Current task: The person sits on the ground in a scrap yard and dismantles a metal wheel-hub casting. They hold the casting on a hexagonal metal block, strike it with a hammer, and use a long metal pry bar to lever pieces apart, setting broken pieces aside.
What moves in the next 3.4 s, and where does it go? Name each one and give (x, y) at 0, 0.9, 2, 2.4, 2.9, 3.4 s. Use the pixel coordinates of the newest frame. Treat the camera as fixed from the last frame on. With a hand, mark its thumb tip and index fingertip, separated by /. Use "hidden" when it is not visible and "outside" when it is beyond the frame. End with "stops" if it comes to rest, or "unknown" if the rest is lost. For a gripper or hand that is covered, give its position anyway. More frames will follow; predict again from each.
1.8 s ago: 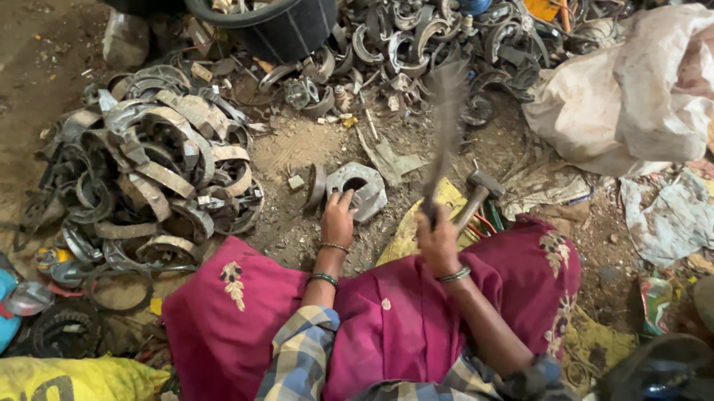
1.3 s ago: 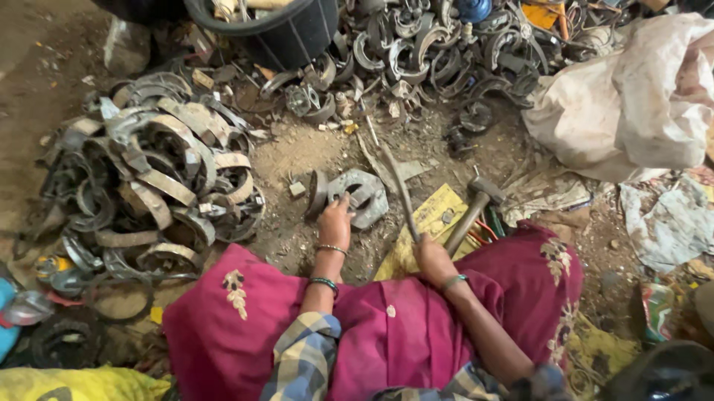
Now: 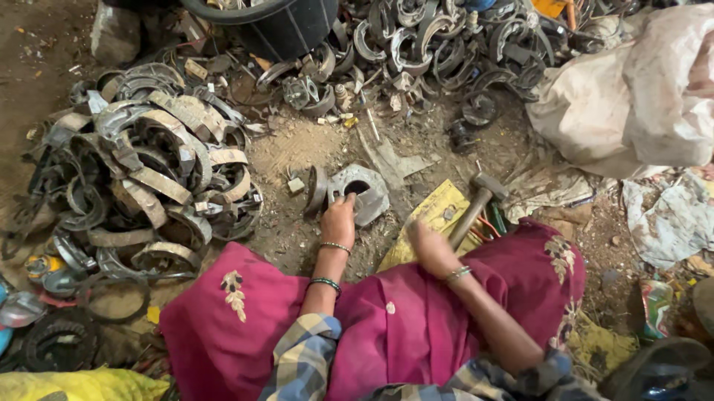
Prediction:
long flat metal bar: (397, 196) (418, 159) (383, 185) (585, 112) (424, 161) (384, 187)
right hand: (415, 223)/(420, 220) (422, 220)/(429, 215) (415, 222)/(430, 213) (482, 177)/(492, 171) (430, 223)/(437, 215) (414, 229)/(416, 225)

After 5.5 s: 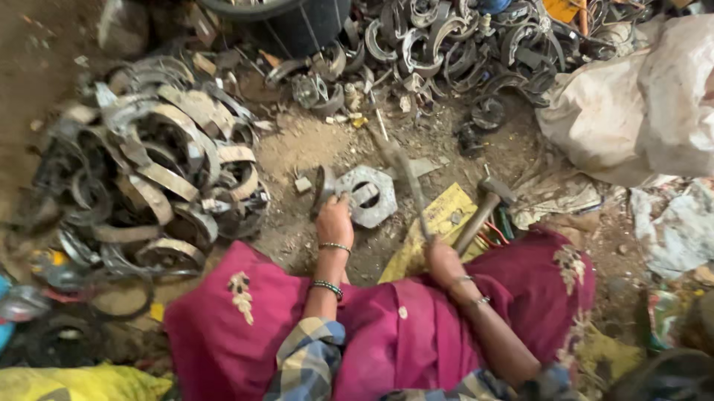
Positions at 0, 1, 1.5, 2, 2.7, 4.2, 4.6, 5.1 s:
long flat metal bar: (411, 185) (585, 129) (439, 170) (400, 199) (411, 194) (464, 162) (529, 188) (624, 181)
small curved metal casting: (360, 195) (368, 203) (364, 204) (368, 200) (366, 195) (367, 198) (373, 204) (376, 203)
left hand: (349, 205)/(350, 202) (358, 211)/(359, 200) (355, 208)/(357, 201) (356, 207)/(357, 200) (356, 208)/(355, 200) (357, 205)/(356, 197) (364, 211)/(363, 204) (363, 212)/(364, 204)
right hand: (420, 240)/(429, 234) (490, 203)/(480, 206) (436, 231)/(446, 225) (418, 245)/(427, 243) (422, 245)/(426, 241) (453, 226)/(462, 227) (445, 221)/(451, 220) (542, 208)/(529, 202)

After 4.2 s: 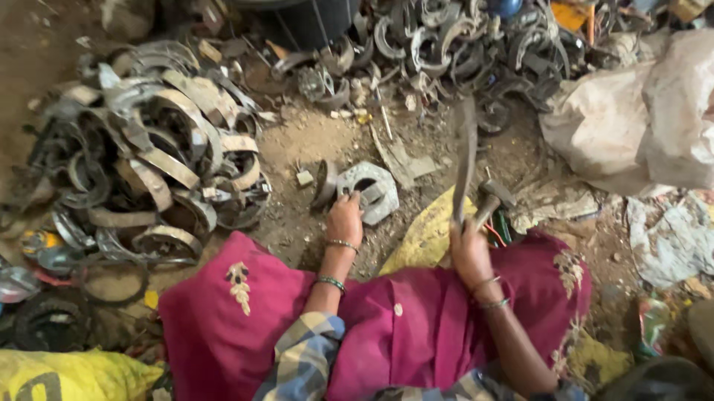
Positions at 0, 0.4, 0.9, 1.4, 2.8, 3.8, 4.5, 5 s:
long flat metal bar: (465, 165) (529, 194) (626, 191) (493, 139) (436, 166) (427, 196) (392, 192) (590, 211)
small curved metal casting: (367, 196) (373, 202) (375, 202) (374, 200) (366, 204) (370, 213) stops
left hand: (356, 202)/(356, 195) (364, 208)/(362, 202) (362, 210)/(363, 201) (360, 207)/(361, 199) (350, 208)/(354, 203) (356, 215)/(358, 210) stops
right hand: (452, 228)/(460, 229) (445, 223)/(450, 222) (544, 214)/(531, 207) (467, 216)/(471, 218) (430, 232)/(434, 234) (418, 228)/(425, 224) (413, 238)/(417, 234) (478, 216)/(468, 219)

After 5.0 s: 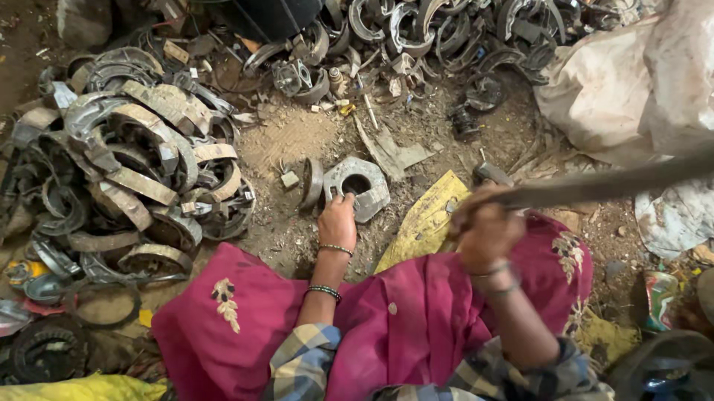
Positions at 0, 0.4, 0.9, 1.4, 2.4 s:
long flat metal bar: (591, 188) (502, 118) (426, 156) (390, 182) (395, 187)
small curved metal casting: (363, 203) (364, 202) (362, 199) (364, 201) (367, 181)
left hand: (348, 206)/(349, 203) (349, 205)/(350, 198) (348, 202)/(350, 198) (346, 202)/(347, 198) (376, 196)/(360, 185)
right hand: (474, 201)/(463, 205) (467, 193)/(457, 208) (423, 212)/(427, 221) (417, 222)/(423, 223) (404, 233)/(411, 236)

